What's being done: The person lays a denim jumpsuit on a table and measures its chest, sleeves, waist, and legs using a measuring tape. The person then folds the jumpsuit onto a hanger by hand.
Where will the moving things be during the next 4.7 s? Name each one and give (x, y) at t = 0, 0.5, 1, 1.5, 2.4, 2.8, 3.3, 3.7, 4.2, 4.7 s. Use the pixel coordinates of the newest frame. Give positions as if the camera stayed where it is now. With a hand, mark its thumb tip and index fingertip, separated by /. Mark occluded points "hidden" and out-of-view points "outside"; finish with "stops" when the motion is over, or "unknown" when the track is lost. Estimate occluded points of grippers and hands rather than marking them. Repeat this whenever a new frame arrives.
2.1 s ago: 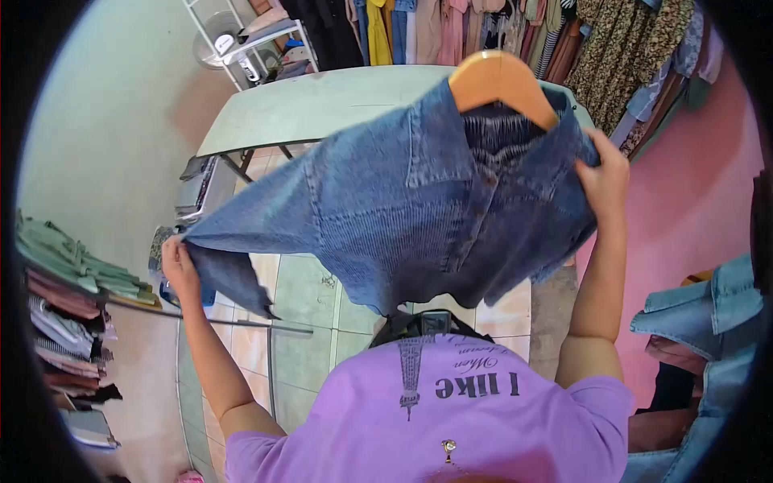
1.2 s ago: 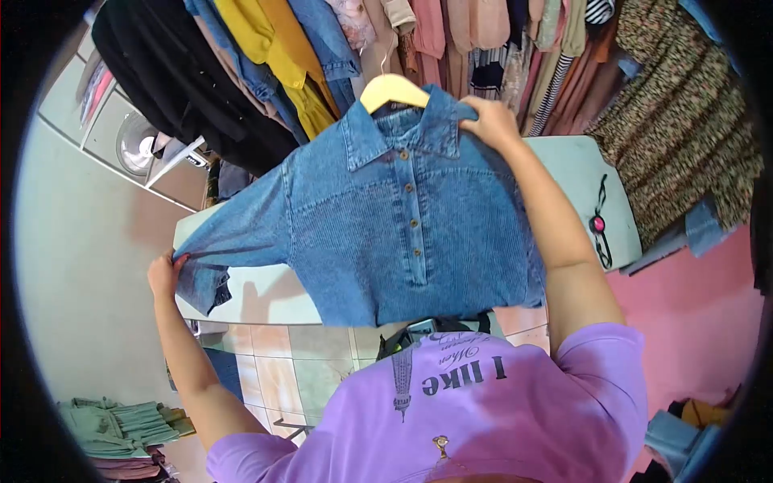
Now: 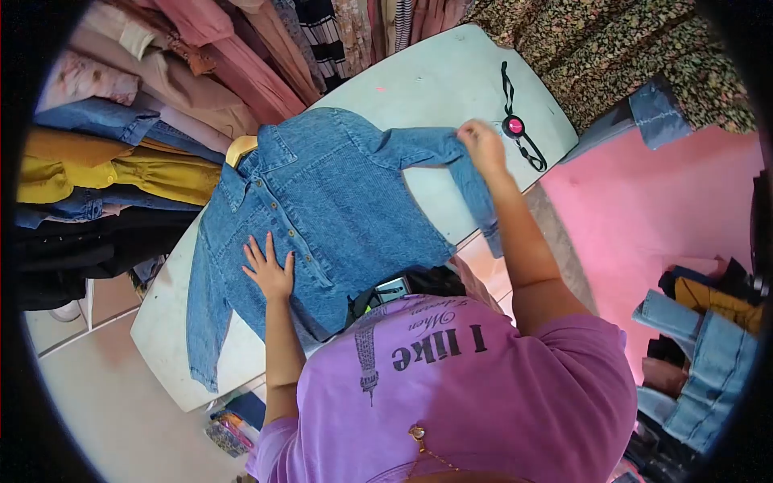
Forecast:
blue denim jumpsuit on wooden hanger: (316, 223) (347, 177) (334, 174) (354, 198) (320, 189) (322, 239) (314, 268) (309, 267) (270, 277) (270, 277)
black and pink retractable measuring tape: (513, 126) (560, 135) (538, 207) hidden hidden hidden hidden hidden (480, 217) (486, 218)
left hand: (290, 253)/(268, 233) (446, 183)/(466, 153) (371, 158)/(385, 133) (381, 144)/(387, 137) (387, 154)/(390, 134) (266, 290)/(249, 280) (276, 337)/(276, 344) (280, 342)/(282, 347) (276, 341)/(257, 336) (276, 312)/(253, 304)
right hand: (460, 132)/(466, 124) (559, 128)/(555, 125) (532, 210)/(538, 209) (588, 199)/(598, 182) (506, 123)/(501, 90) (546, 144)/(546, 126) (418, 236)/(412, 206) (439, 222)/(456, 218) (471, 209)/(470, 188) (485, 210)/(477, 191)

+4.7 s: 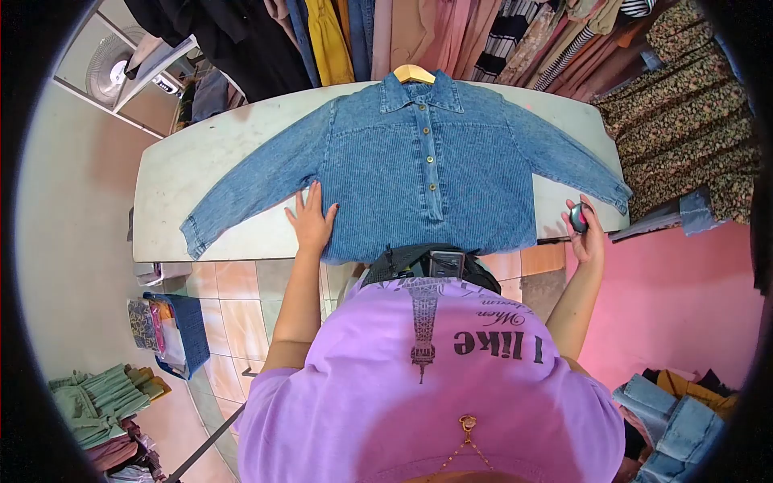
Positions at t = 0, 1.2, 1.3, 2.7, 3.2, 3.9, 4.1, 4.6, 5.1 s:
black and pink retractable measuring tape: (579, 219) (388, 152) (383, 149) (388, 145) (417, 136) (457, 131) (463, 130) (488, 129) (514, 127)
left hand: (335, 207)/(317, 184) (371, 156)/(376, 156) (360, 153)/(363, 153) (344, 167)/(339, 154) (340, 165)/(336, 150) (336, 161)/(332, 148) (334, 160)/(330, 145) (331, 158)/(328, 143) (327, 156)/(324, 140)
right hand: (586, 208)/(581, 197) (386, 155)/(385, 143) (383, 154)/(382, 142) (390, 150)/(391, 139) (417, 140)/(417, 132) (455, 136)/(455, 127) (462, 136)/(463, 126) (486, 136)/(487, 126) (512, 139)/(512, 127)

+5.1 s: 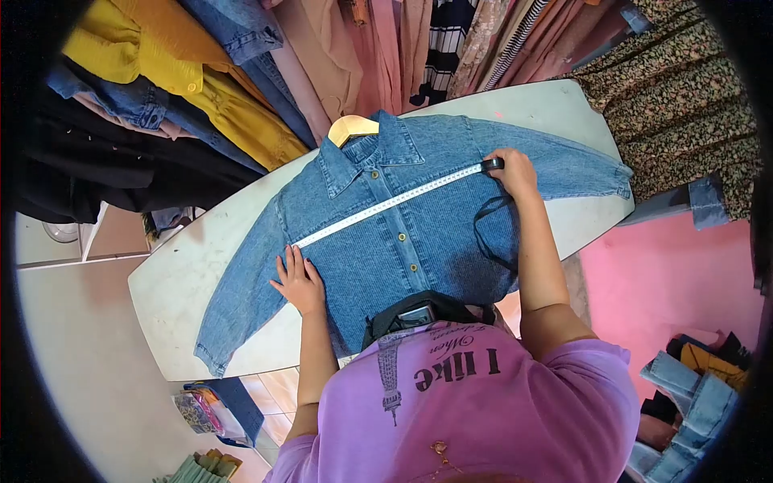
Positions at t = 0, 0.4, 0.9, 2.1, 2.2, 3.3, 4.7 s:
blue denim jumpsuit on wooden hanger: (401, 232) (401, 232) (401, 232) (396, 237) (387, 251) (374, 264) (387, 268)
black and pink retractable measuring tape: (493, 164) (497, 161) (496, 160) (502, 221) (494, 233) (599, 187) (471, 167)
left hand: (305, 262)/(295, 246) (306, 260)/(296, 245) (304, 259)/(295, 245) (306, 260)/(296, 245) (298, 271)/(288, 256) (361, 290)/(338, 272) (394, 189)/(400, 177)
right hand: (493, 174)/(489, 160) (498, 171)/(494, 159) (496, 170)/(490, 157) (496, 230)/(500, 216) (485, 241)/(492, 228) (596, 188)/(597, 186) (464, 175)/(466, 156)

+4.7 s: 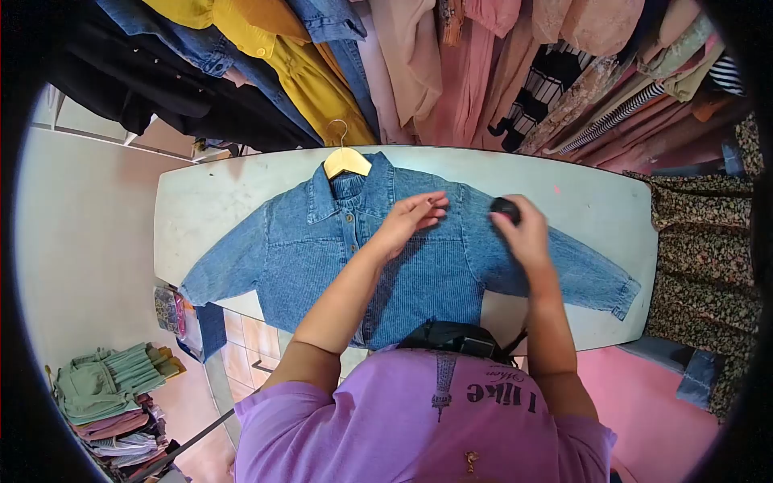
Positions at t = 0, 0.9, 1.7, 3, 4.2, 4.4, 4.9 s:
black and pink retractable measuring tape: (505, 211) (455, 188) (467, 189) (511, 208) (512, 205) (520, 209) (557, 224)
left hand: (429, 200)/(439, 191) (397, 175)/(391, 176) (387, 172)/(385, 169) (444, 198)/(449, 181) (449, 177)/(444, 177) (449, 177)/(446, 175) (451, 187)/(450, 169)
right hand: (496, 216)/(505, 200) (450, 195)/(456, 184) (463, 197)/(469, 186) (502, 211)/(514, 204) (508, 211)/(514, 203) (516, 214)/(523, 206) (552, 228)/(558, 220)

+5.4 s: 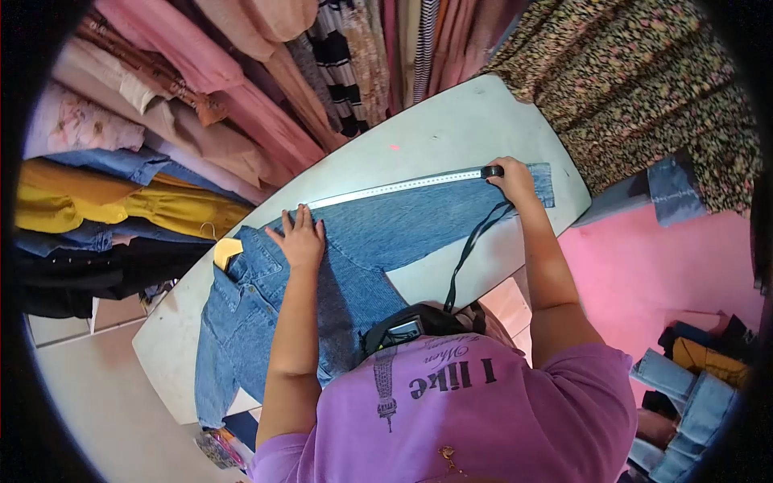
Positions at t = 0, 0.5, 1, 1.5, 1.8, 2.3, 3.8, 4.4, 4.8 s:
black and pink retractable measuring tape: (492, 171) (541, 160) (550, 161) (556, 153) (552, 158) (553, 167) (417, 240) (411, 235) (400, 229)
right hand: (490, 180)/(490, 168) (536, 170)/(536, 157) (548, 171)/(547, 158) (552, 166)/(549, 153) (546, 169)/(543, 155) (550, 177)/(549, 162) (409, 246)/(418, 231) (405, 240)/(413, 226) (398, 234)/(412, 231)

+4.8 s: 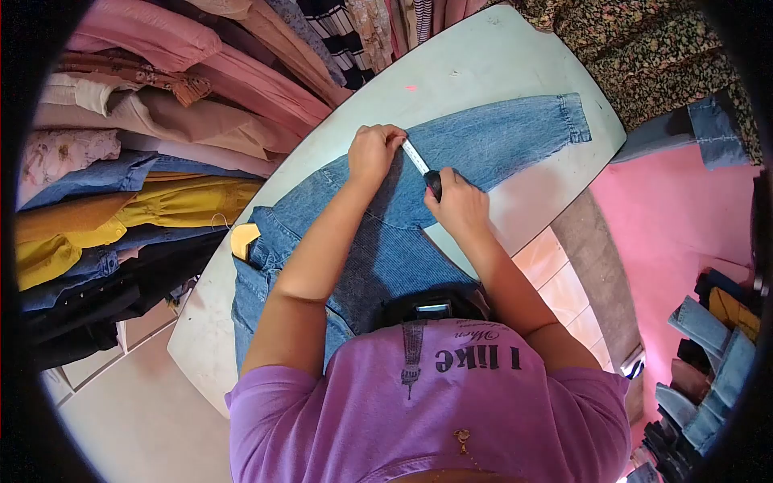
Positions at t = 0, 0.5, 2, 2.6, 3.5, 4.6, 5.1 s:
blue denim jumpsuit on wooden hanger: (353, 272) (353, 272) (353, 272) (353, 272) (347, 256) (320, 291) (316, 306)
black and pink retractable measuring tape: (432, 182) (430, 181) (455, 225) (457, 220) (592, 226) (560, 109) (557, 170)
left hand: (404, 142)/(403, 139) (400, 134)/(396, 131) (397, 146)/(398, 135) (393, 146)/(395, 127) (267, 267)/(243, 256) (238, 340)/(226, 343) (229, 358)/(217, 362)
right hand: (431, 189)/(446, 184) (429, 189)/(444, 182) (452, 228)/(465, 221) (454, 223)/(466, 216) (592, 215)/(594, 208) (551, 98)/(558, 87) (441, 266)/(433, 241)

